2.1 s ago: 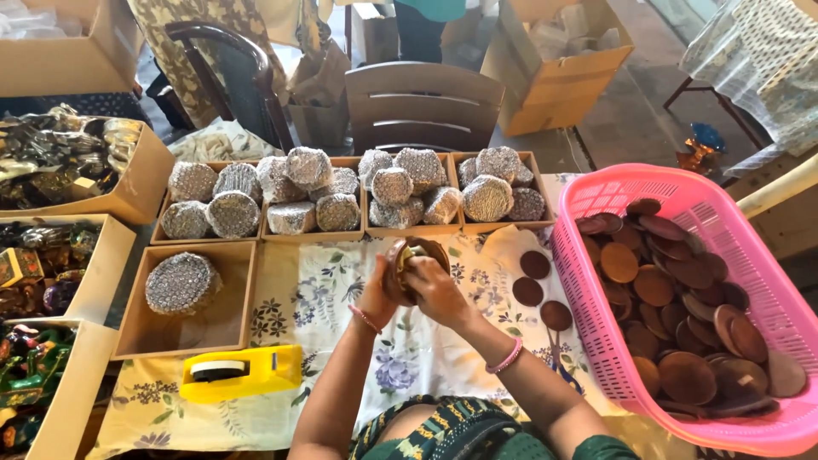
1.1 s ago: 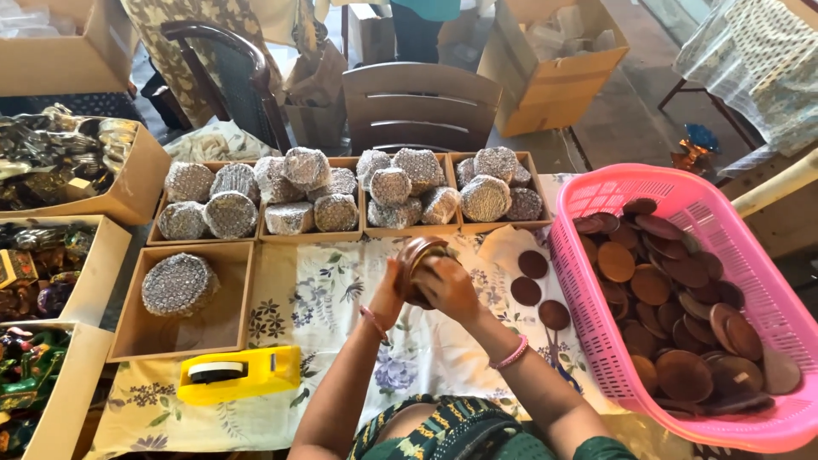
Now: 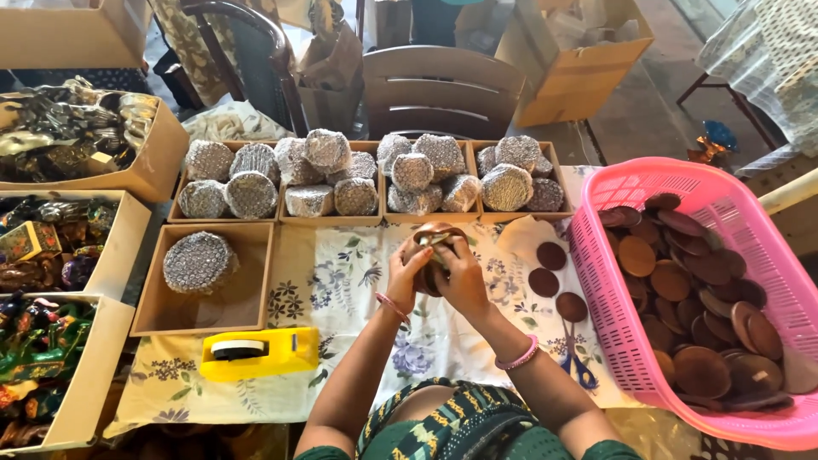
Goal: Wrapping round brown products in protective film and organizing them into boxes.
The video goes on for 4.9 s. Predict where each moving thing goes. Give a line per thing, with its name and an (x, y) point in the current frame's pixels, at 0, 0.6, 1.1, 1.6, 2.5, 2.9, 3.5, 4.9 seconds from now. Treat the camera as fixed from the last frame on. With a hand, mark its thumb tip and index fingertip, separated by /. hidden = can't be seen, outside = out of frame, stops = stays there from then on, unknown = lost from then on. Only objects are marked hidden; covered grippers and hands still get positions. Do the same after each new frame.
brown wooden coaster holder: (432, 256) (432, 258) (442, 250) (437, 259) (432, 269) (434, 285) (428, 285) (443, 288)
small pale polishing cloth: (435, 239) (432, 239) (436, 238) (440, 290) (448, 229) (431, 255) (438, 260) hidden
left hand: (426, 251)/(428, 233) (427, 249)/(429, 234) (435, 245)/(436, 227) (440, 265)/(433, 235) (433, 262)/(423, 239) (431, 273)/(427, 255) (426, 286)/(429, 273) (441, 284)/(437, 282)
right hand: (436, 268)/(434, 248) (438, 268)/(431, 249) (444, 263)/(439, 248) (433, 268)/(431, 263) (451, 247)/(457, 223) (445, 264)/(439, 251) (438, 271)/(443, 261) (456, 280)/(462, 287)

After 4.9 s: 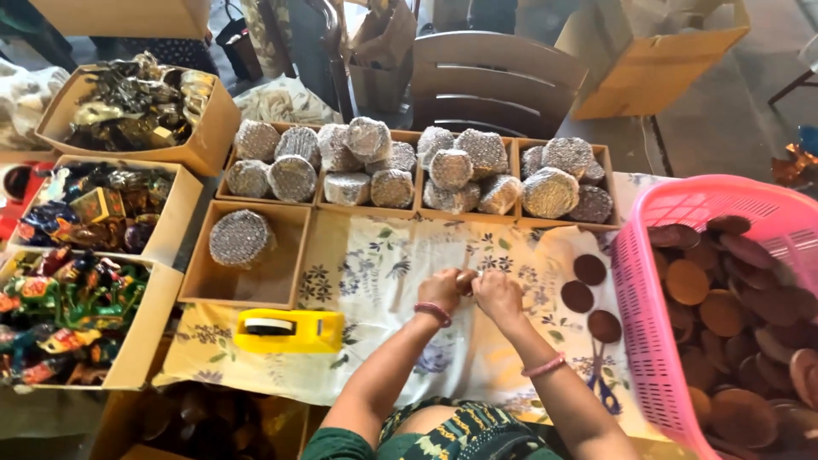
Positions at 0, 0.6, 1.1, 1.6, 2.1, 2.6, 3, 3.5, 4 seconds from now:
brown wooden coaster holder: (465, 284) (464, 277) (478, 284) (468, 281) (445, 280) (458, 274) (447, 272) (452, 272) (463, 278)
small pale polishing cloth: hidden (478, 299) (497, 284) (468, 268) (482, 280) (479, 250) (455, 250) hidden hidden
left hand: (463, 280)/(460, 277) (454, 275)/(456, 266) (464, 271)/(459, 274) (462, 281)/(460, 277) (436, 276)/(436, 262) (451, 258)/(454, 246) (440, 255)/(443, 240) (457, 283)/(447, 247) (436, 265)/(464, 249)
right hand: (479, 278)/(485, 285) (479, 270)/(480, 280) (501, 260)/(494, 267) (476, 263)/(464, 259) (491, 265)/(488, 263) (474, 266)/(485, 255) (450, 290)/(444, 274) (452, 287)/(457, 260) (476, 282)/(468, 265)

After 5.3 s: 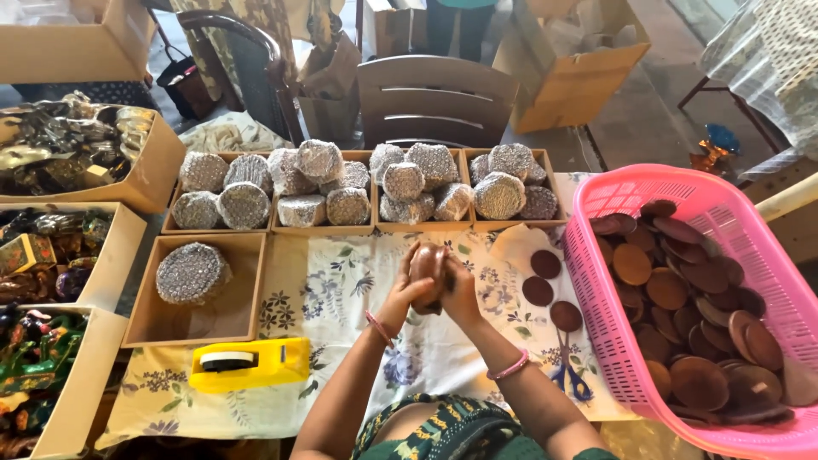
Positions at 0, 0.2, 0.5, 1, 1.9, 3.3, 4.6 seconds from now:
small pale polishing cloth: hidden hidden hidden (429, 268) (420, 243) (434, 276) (431, 277)
left hand: (426, 280)/(418, 243) (401, 266)/(428, 255) (439, 303)/(420, 243) (431, 288)/(422, 250) (419, 294)/(425, 263) (417, 296)/(418, 290) (415, 293)/(415, 293)
right hand: (433, 274)/(433, 266) (427, 285)/(425, 277) (430, 280)/(431, 261) (430, 272)/(427, 250) (433, 263)/(423, 250) (440, 273)/(437, 270) (436, 273)/(426, 268)

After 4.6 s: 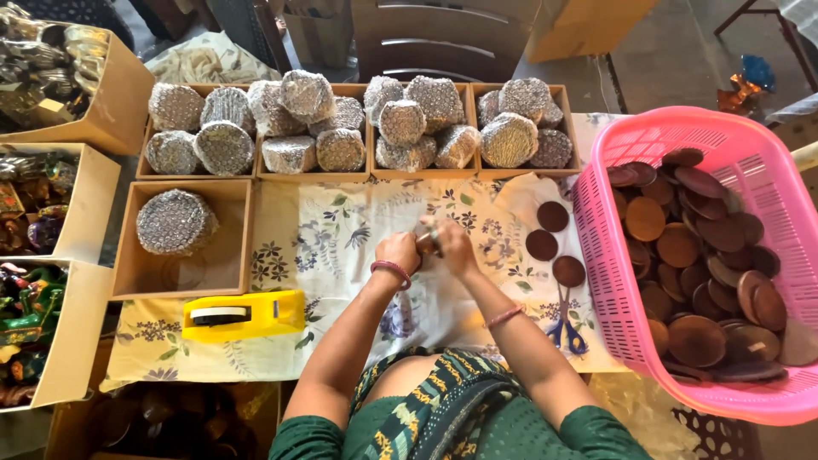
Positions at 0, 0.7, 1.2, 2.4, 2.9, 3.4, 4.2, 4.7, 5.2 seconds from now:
brown wooden coaster holder: (424, 243) (425, 244) (416, 249) (414, 248) (412, 233) (380, 246) (364, 252) (376, 254) (380, 250)
small pale polishing cloth: (431, 235) (434, 235) (430, 236) (435, 205) (432, 255) stops
stack of round brown coasters: hidden hidden hidden hidden hidden (753, 295) (731, 291) (726, 274) (717, 324)
left hand: (413, 247)/(413, 246) (412, 248)/(408, 248) (390, 234)/(379, 211) (393, 222)/(407, 216) (427, 236)/(416, 224) (403, 273)/(392, 257) (386, 281)/(374, 264) (398, 283)/(385, 266) (405, 276)/(389, 262)
right hand: (436, 228)/(426, 222) (437, 224)/(428, 227) (428, 232)/(428, 234) (416, 246)/(415, 205) (454, 221)/(438, 200) (639, 196)/(645, 194) (740, 282)/(755, 291) (731, 270)/(736, 274) (705, 339)/(737, 309)

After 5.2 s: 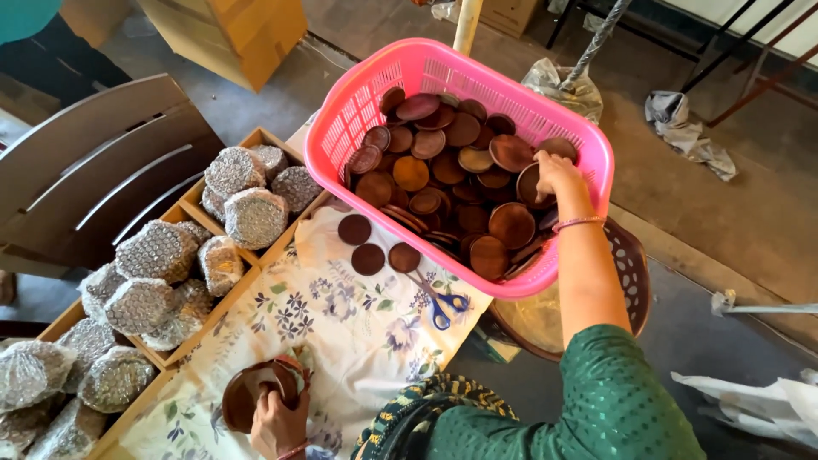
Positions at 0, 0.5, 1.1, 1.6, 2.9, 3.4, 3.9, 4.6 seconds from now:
brown wooden coaster holder: (261, 396) (264, 391) (262, 388) (257, 390) (259, 390) (256, 396) (270, 389) (265, 372)
small pale polishing cloth: (298, 362) (298, 362) (298, 362) (298, 362) (298, 362) (298, 362) (278, 363) (246, 364)
stack of round brown coasters: (536, 185) (491, 189) (383, 285) (396, 287) stops
round brown coaster: hidden hidden hidden hidden (509, 153) (522, 145) (354, 290) (376, 301)
left hand: (303, 389)/(279, 395) (306, 387)/(284, 392) (304, 384)/(280, 388) (299, 388)/(275, 392) (300, 388)/(277, 391) (299, 390)/(275, 395) (311, 386)/(291, 387) (232, 367)/(247, 349)
right hand: (539, 202)/(537, 161) (511, 198)/(490, 173) (390, 293)/(373, 264) (412, 240)/(402, 226) (515, 153)/(515, 139) (525, 143)/(536, 125) (391, 282)/(371, 260) (253, 364)/(245, 328)

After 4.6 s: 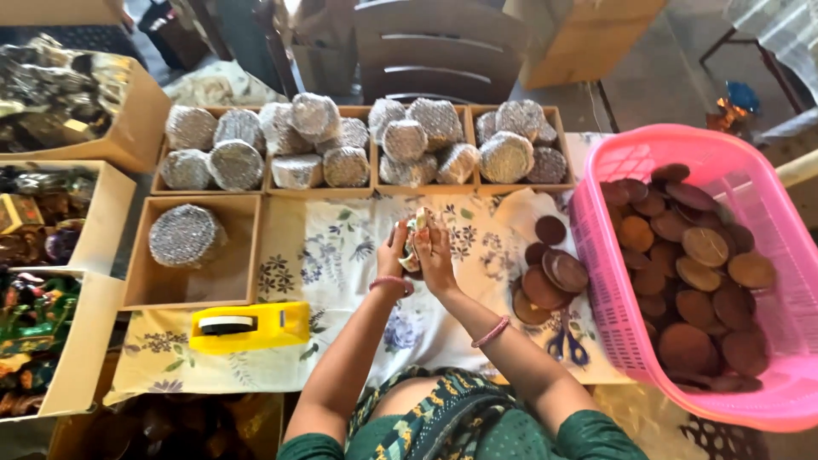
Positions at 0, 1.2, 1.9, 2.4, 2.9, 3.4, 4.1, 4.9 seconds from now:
brown wooden coaster holder: (410, 248) (410, 235) (415, 223) (408, 237) (437, 241) (421, 208) (424, 237) (420, 243)
small pale polishing cloth: (417, 230) (436, 220) (419, 226) (431, 232) (439, 240) (446, 248) (459, 212) (444, 227)
left hand: (400, 224)/(413, 224) (377, 217)/(393, 208) (370, 214)/(416, 206) (456, 263)/(427, 257) (425, 250)/(429, 246) (427, 249)/(422, 240) (394, 223)/(413, 220) (383, 215)/(389, 218)
right hand: (420, 234)/(432, 210) (437, 221)/(441, 205) (398, 252)/(397, 236) (439, 210)/(433, 202) (454, 217)/(425, 222) (463, 231)/(452, 229) (460, 225)/(458, 207) (457, 210)/(448, 215)

